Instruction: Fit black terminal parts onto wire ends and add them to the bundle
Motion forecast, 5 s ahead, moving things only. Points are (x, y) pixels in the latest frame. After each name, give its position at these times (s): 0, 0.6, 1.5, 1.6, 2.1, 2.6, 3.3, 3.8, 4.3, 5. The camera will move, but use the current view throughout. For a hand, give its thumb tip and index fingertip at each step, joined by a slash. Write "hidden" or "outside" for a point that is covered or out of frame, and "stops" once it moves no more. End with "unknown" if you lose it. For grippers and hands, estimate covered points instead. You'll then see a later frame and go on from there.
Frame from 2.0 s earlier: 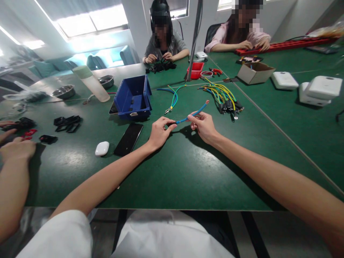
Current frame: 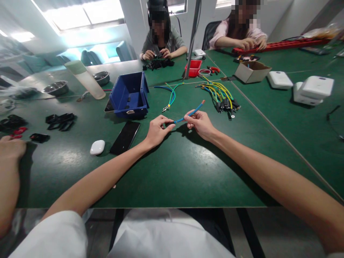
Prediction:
black terminal sleeve: (170, 124) (170, 125) (170, 126) (170, 126) (171, 125) (170, 126) (170, 126) (172, 126) (174, 126) (179, 129)
left hand: (175, 125)/(174, 123) (175, 127)/(175, 124) (175, 127)/(176, 125) (175, 128)/(176, 125) (175, 127)/(176, 123) (175, 128)/(177, 124) (175, 128)/(176, 123) (176, 129)/(178, 124) (174, 130)/(179, 122) (180, 137)/(186, 128)

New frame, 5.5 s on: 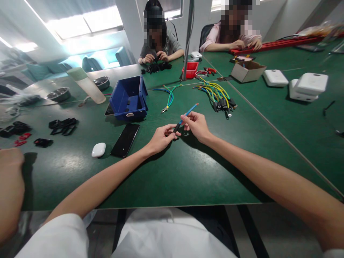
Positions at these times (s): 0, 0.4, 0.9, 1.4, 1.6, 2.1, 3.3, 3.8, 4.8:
right hand: (181, 116)/(184, 121) (181, 116)/(181, 116) (182, 117)/(182, 113) stops

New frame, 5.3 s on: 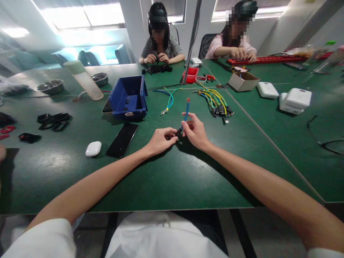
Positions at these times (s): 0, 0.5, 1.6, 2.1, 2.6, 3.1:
blue wire: (186, 117) (186, 117) (205, 103) (212, 75) (222, 80) (223, 92)
black terminal sleeve: (180, 133) (180, 133) (196, 117) (209, 95) (220, 97) (224, 109)
left hand: (178, 138)/(180, 135) (178, 141)/(181, 136) (177, 139)/(178, 141) stops
right hand: (182, 122)/(182, 115) (182, 121)/(181, 116) (199, 106)/(201, 102) (206, 85)/(208, 80) (220, 87)/(220, 83) (222, 97)/(223, 96)

